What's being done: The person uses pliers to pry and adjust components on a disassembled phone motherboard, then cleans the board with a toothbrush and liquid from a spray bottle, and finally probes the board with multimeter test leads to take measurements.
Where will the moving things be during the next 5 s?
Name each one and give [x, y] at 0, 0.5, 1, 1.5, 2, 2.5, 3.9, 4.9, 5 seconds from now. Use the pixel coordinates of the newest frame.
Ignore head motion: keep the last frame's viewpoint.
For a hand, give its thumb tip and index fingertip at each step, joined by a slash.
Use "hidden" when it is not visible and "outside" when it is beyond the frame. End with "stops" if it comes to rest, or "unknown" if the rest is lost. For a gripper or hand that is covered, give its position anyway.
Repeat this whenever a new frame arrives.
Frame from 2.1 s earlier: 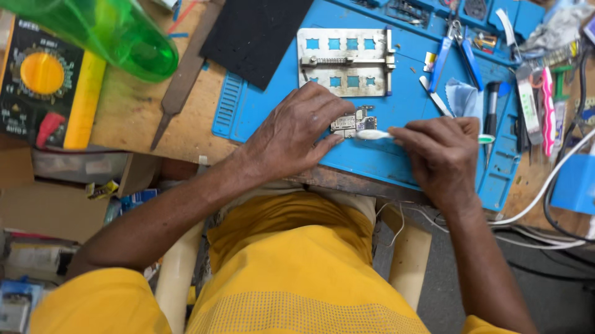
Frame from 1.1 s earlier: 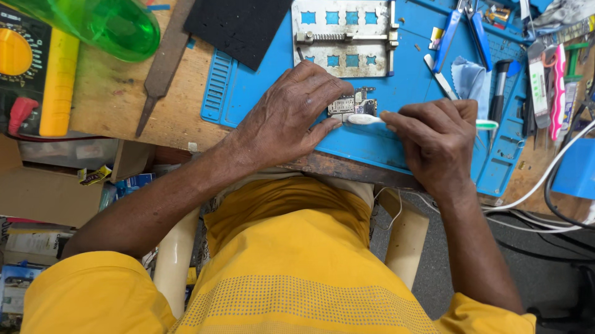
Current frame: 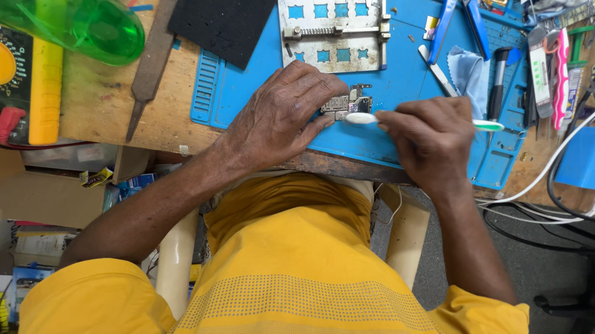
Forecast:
green and white toothbrush: [424, 122] [429, 124] [449, 119] [439, 119] [421, 133] [417, 139] [459, 121] stops
right hand: [388, 124]/[386, 121] [388, 123]/[384, 120] [411, 117]/[410, 112] [390, 121]/[388, 119] [388, 136]/[384, 130] [380, 135]/[380, 132] [353, 123]/[357, 83] [354, 126]/[358, 89] [357, 129]/[365, 86]

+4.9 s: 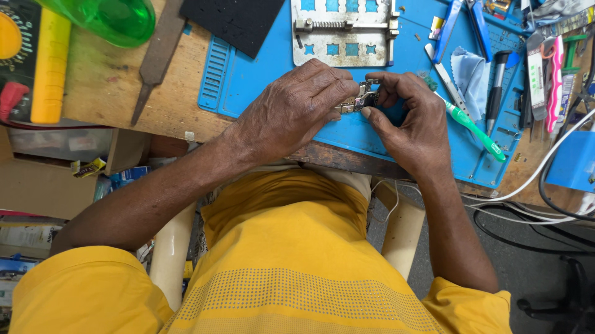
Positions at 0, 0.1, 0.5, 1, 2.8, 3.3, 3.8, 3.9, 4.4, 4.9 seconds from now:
green and white toothbrush: [461, 117] [461, 117] [461, 117] [468, 112] [454, 49] [488, 79] stops
orange and black multimeter: [9, 39] [9, 39] [9, 39] [9, 39] [19, 17] [52, 151] [222, 44] [215, 43] [226, 26] [230, 27]
left hand: [336, 123]/[356, 89] [337, 124]/[355, 89] [339, 124]/[353, 87] [343, 118]/[354, 81] [55, 88]/outside [85, 225]/outside [245, 135]/[161, 55] [219, 120]/[159, 59] [225, 42]/[201, 28] [223, 36]/[210, 26]
right hand: [364, 115]/[370, 79] [367, 119]/[377, 76] [395, 126]/[407, 93] [465, 111]/[467, 105] [423, 85]/[432, 63] [302, 113]/[292, 72] [265, 9]/outside [268, 5]/outside [248, 121]/[243, 70] [255, 118]/[249, 68]

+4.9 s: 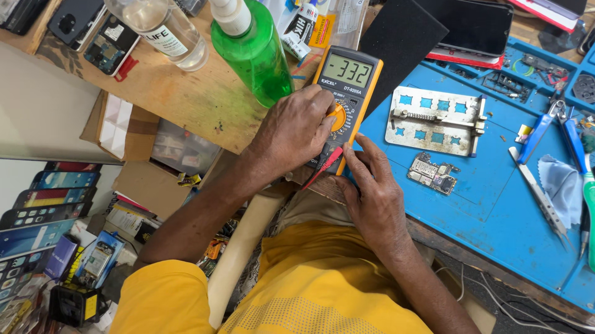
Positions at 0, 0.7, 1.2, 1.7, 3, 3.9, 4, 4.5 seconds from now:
orange and black multimeter: [335, 111] [333, 113] [334, 115] [331, 112] [322, 111] stops
test probe with red lead: hidden hidden hidden hidden [449, 279] [393, 179] [396, 181] [408, 180]
test probe with black lead: hidden hidden hidden hidden outside [524, 279] [529, 271] [510, 251]
left hand: [331, 119]/[324, 111] [331, 116]/[321, 114] [318, 132]/[310, 124] [317, 211]/[310, 190] [425, 316]/[440, 252] [417, 193]/[419, 183] [420, 192]/[422, 185] [429, 192]/[436, 187]
right hand: [336, 181]/[343, 144] [334, 182]/[342, 147] [337, 184]/[344, 148] [341, 189]/[346, 156] outside/[425, 285] [485, 230]/[496, 221] [479, 229]/[497, 224] [461, 218]/[478, 208]

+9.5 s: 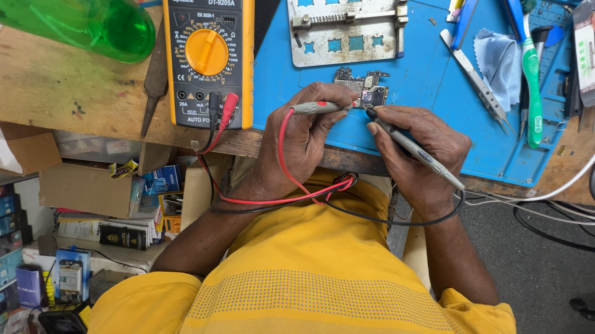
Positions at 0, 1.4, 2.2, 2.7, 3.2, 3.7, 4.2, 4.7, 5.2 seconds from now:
test probe with black lead: [415, 149] [426, 146] [455, 129] [441, 135] stops
right hand: [371, 125]/[381, 111] [383, 120]/[392, 107] [405, 108]/[405, 107] [394, 113]/[395, 109] stops

